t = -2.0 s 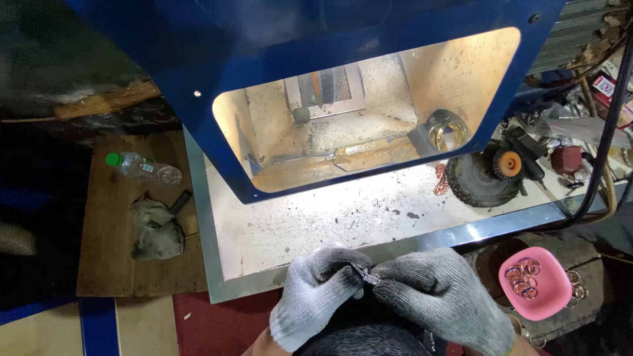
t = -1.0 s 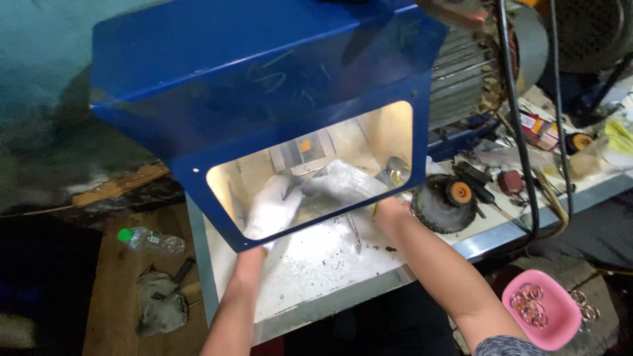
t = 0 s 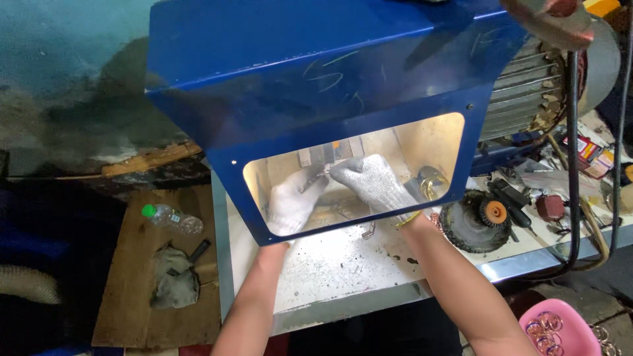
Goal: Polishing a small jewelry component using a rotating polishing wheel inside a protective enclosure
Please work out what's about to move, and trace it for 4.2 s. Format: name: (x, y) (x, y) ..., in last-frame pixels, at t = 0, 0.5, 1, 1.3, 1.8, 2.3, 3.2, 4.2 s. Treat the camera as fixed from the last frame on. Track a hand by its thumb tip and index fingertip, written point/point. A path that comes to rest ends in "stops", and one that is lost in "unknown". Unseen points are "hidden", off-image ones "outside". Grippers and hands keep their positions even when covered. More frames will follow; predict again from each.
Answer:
silver chain bracelet: (362, 220) (363, 217) (365, 212) (365, 209) (364, 210) (360, 206) (343, 204) (343, 190)
left hand: (332, 179)/(327, 170) (325, 174)/(320, 166) (328, 163)/(321, 157) (323, 159)/(321, 156) (320, 158)/(319, 154) (318, 156)/(315, 153) (318, 169)/(312, 165) (328, 159)/(327, 153)
right hand: (328, 172)/(329, 170) (329, 173)/(330, 175) (333, 162)/(332, 167) (332, 158)/(333, 166) (336, 161)/(338, 176) (333, 165)/(336, 179) (322, 188)/(320, 197) (338, 167)/(336, 165)

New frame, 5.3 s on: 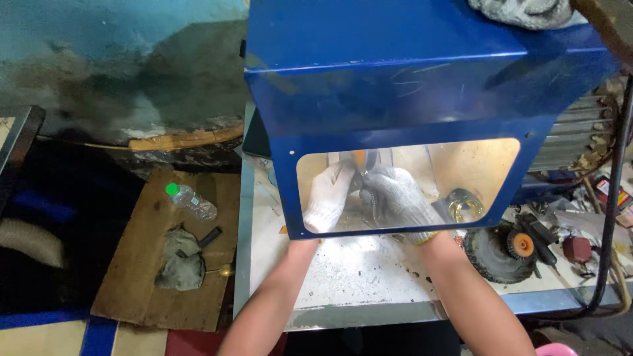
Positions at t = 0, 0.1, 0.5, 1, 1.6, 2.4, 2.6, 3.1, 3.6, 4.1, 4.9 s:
silver chain bracelet: (374, 199) (371, 197) (373, 198) (371, 200) (360, 177) (360, 168) (362, 171) (363, 170) (361, 173) stops
left hand: (351, 166)/(355, 166) (349, 166)/(351, 167) (356, 171)/(354, 170) (352, 169)/(352, 170) (354, 169)/(345, 165) (356, 168)/(347, 164) (348, 169)/(340, 164) (364, 172)/(350, 165) (353, 170)/(348, 165) (354, 170)/(345, 167) (353, 163)/(347, 162)

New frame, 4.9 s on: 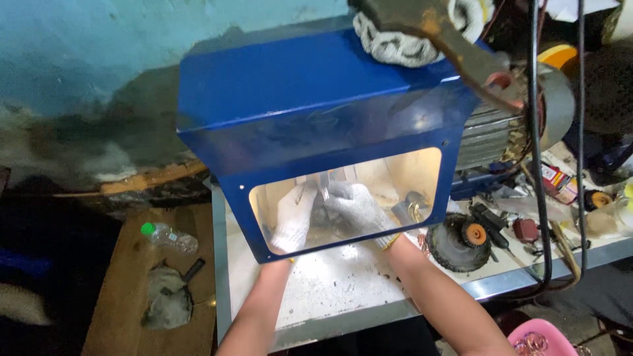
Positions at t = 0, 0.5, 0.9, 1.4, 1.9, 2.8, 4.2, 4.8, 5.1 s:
silver chain bracelet: (325, 192) (324, 192) (324, 189) (325, 188) (317, 198) (324, 272) (322, 277) (317, 285) (316, 287)
left hand: (315, 181)/(312, 180) (316, 185)/(312, 180) (319, 185)/(315, 180) (317, 183)/(315, 179) (308, 185)/(318, 184) (296, 293)/(309, 283) (340, 236)/(333, 234) (337, 222)/(334, 229) (338, 224)/(335, 228)
right hand: (321, 199)/(317, 194) (321, 202)/(316, 200) (321, 200)/(319, 200) (318, 195)/(317, 196) (320, 208)/(314, 211) (346, 225)/(344, 227) (336, 217)/(341, 222) (323, 184)/(322, 183) (317, 188)/(328, 185)

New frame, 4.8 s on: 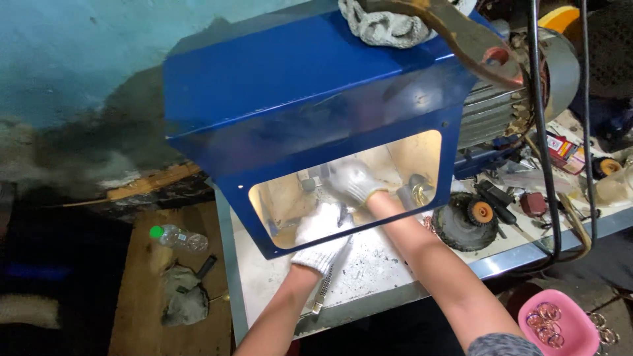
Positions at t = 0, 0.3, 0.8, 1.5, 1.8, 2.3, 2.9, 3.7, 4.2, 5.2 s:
silver chain bracelet: (327, 274) (327, 276) (326, 278) (340, 252) (344, 230) (334, 219) (332, 226) (337, 219) (336, 217) (330, 199)
left hand: (343, 211)/(340, 218) (343, 212)/(341, 217) (342, 216)/(341, 217) (328, 212)/(328, 208) (327, 207)/(324, 204) (331, 195)/(327, 201) (333, 193)/(324, 187) (324, 181)/(314, 177) (325, 179)/(318, 175) (333, 191)/(322, 181)
right hand: (325, 174)/(325, 173) (320, 178)/(330, 174) (322, 185)/(335, 171) (336, 194)/(328, 180) (326, 197)/(321, 191) (329, 196)/(325, 189) (324, 197)/(323, 200) (325, 183)/(328, 196) (323, 181)/(329, 196) (328, 183)/(325, 185)

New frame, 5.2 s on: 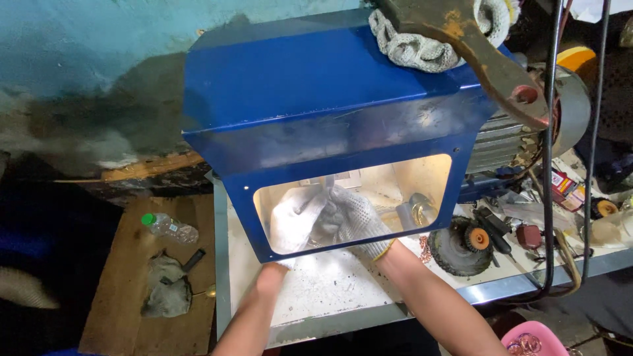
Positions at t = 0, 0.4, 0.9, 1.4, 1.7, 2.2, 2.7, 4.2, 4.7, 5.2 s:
left hand: (333, 201)/(323, 189) (337, 204)/(328, 188) (335, 213)/(328, 193) (334, 219)/(327, 197) (331, 219)/(327, 205) (329, 217)/(327, 207) (322, 202)/(317, 195) (324, 196)/(318, 193) (323, 189)/(320, 191) (323, 184)/(323, 189)
right hand: (329, 192)/(326, 193) (328, 188)/(329, 197) (329, 201)/(327, 209) (329, 212)/(320, 209) (326, 214)/(317, 209) (325, 207)/(318, 205) (321, 209)/(316, 206) (316, 194)/(317, 201) (333, 192)/(332, 206) (330, 188)/(326, 202)

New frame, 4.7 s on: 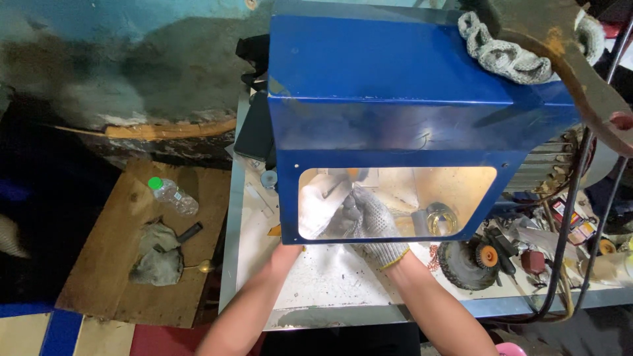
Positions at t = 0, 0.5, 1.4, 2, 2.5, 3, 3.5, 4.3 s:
silver chain bracelet: (351, 196) (355, 194) (351, 199) (352, 214) (350, 199) (350, 197) (354, 199) (351, 204)
right hand: (354, 187)/(351, 201) (352, 183)/(346, 196) (350, 193)/(346, 193) (354, 189)/(351, 188) (354, 189)/(352, 186) (352, 189)/(351, 189) (354, 183)/(348, 196) (349, 191)/(344, 194)

